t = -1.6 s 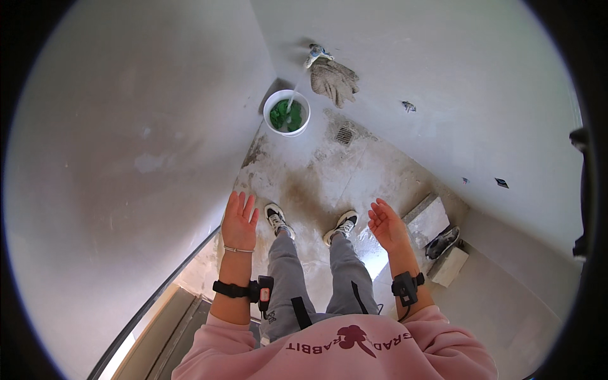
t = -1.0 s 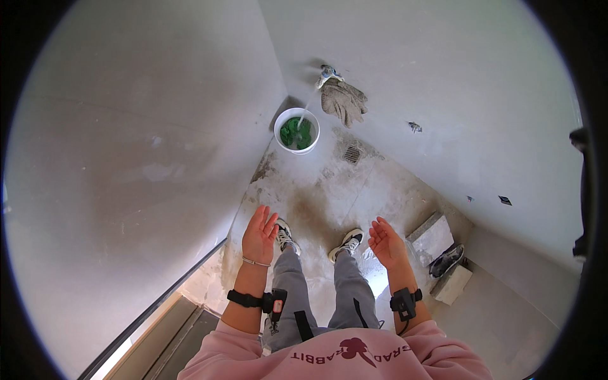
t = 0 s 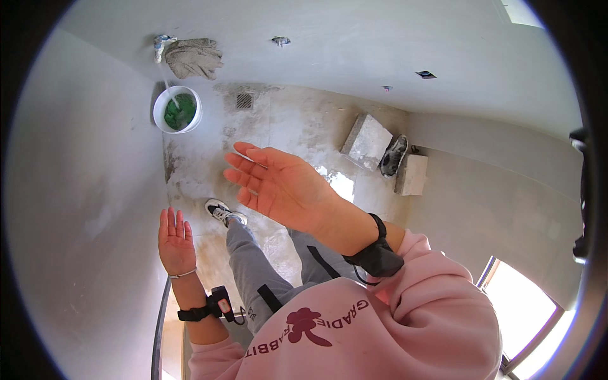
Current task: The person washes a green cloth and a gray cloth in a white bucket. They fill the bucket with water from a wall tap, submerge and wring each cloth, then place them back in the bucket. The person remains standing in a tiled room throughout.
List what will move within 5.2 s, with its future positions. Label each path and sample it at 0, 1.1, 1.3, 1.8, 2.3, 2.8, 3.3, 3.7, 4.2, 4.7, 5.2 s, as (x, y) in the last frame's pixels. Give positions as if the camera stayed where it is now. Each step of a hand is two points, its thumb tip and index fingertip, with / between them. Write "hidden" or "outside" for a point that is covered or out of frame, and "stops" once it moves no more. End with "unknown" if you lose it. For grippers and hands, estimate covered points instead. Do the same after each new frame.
left hand: (161, 223)/(163, 210) (171, 189)/(175, 177) (201, 166)/(206, 154) (298, 92)/(297, 85) (259, 134)/(256, 127) (242, 152)/(242, 145) (248, 158)/(250, 151) (245, 239)/(240, 233) (260, 241)/(250, 233) (275, 227)/(266, 218) (267, 192)/(256, 188)
right hand: (255, 153)/(240, 148) (430, 127)/(431, 117) (431, 149)/(432, 137) (350, 202)/(343, 198) (318, 277)/(320, 276) (321, 273)/(327, 270) (323, 224)/(335, 217) (343, 193)/(351, 186) (346, 199)/(351, 187) (343, 196)/(348, 183) (330, 193)/(336, 179)

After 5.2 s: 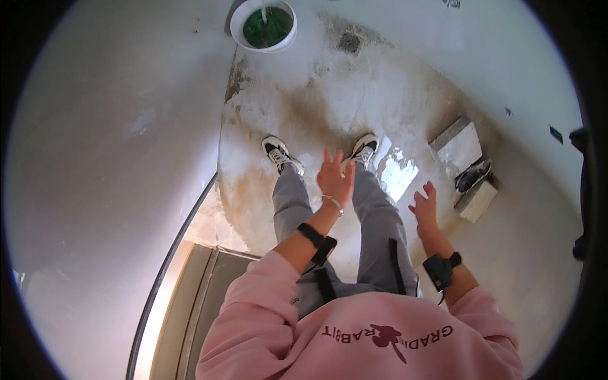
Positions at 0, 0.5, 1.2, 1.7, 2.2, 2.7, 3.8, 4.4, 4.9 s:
white plastic bucket: (264, 26) (264, 26) (264, 26) (264, 26) (264, 26) (277, 33) (271, 4) (260, 10) (256, 12)
left hand: (352, 165)/(338, 153) (332, 220)/(323, 206) (286, 99)/(271, 98) (257, 87)/(245, 92) (234, 91)/(219, 86) (248, 86)/(234, 80) (271, 17)/(257, 15) (265, 20)/(252, 22) (262, 21)/(251, 22)
right hand: (416, 196)/(427, 183) (415, 245)/(420, 231) (361, 111)/(360, 111) (344, 59)/(341, 59) (292, 23)/(292, 23) (294, 38)/(294, 39) (312, 13)/(321, 6) unknown

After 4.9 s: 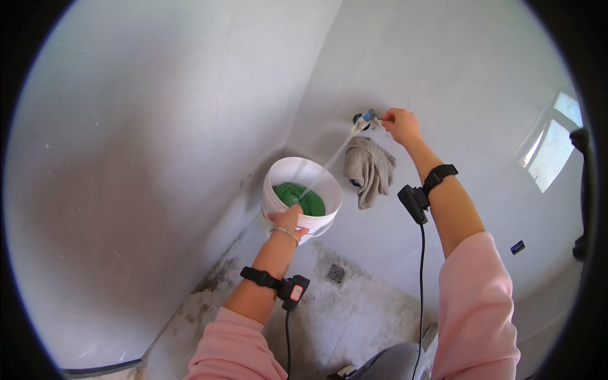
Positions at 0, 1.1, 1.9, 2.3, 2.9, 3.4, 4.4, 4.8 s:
white plastic bucket: (301, 198) (298, 203) (297, 204) (295, 214) (291, 219) (282, 234) (295, 237) (295, 237)
left hand: (300, 210)/(281, 212) (294, 214)/(282, 214) (292, 215)/(281, 214) (289, 222)/(272, 225) (286, 226)/(272, 227) (277, 244)/(266, 244) (271, 231)/(230, 207) (288, 306)/(244, 296)
right hand: (383, 123)/(384, 120) (382, 124)/(383, 121) (383, 123)/(383, 120) (383, 122)/(384, 120) (382, 123)/(382, 121) (381, 124)/(381, 121) (413, 210)/(409, 205) (426, 211)/(418, 205)

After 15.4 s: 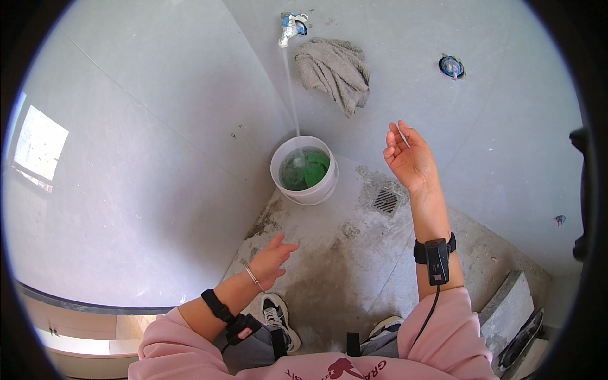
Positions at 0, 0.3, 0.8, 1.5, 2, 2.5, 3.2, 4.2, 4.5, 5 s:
right hand: (402, 127)/(399, 123) (403, 127)/(399, 123) (403, 128)/(399, 123) (402, 128)/(398, 123) (402, 127)/(399, 122) (401, 129)/(398, 126) (375, 155)/(373, 150) (345, 177)/(346, 174) stops

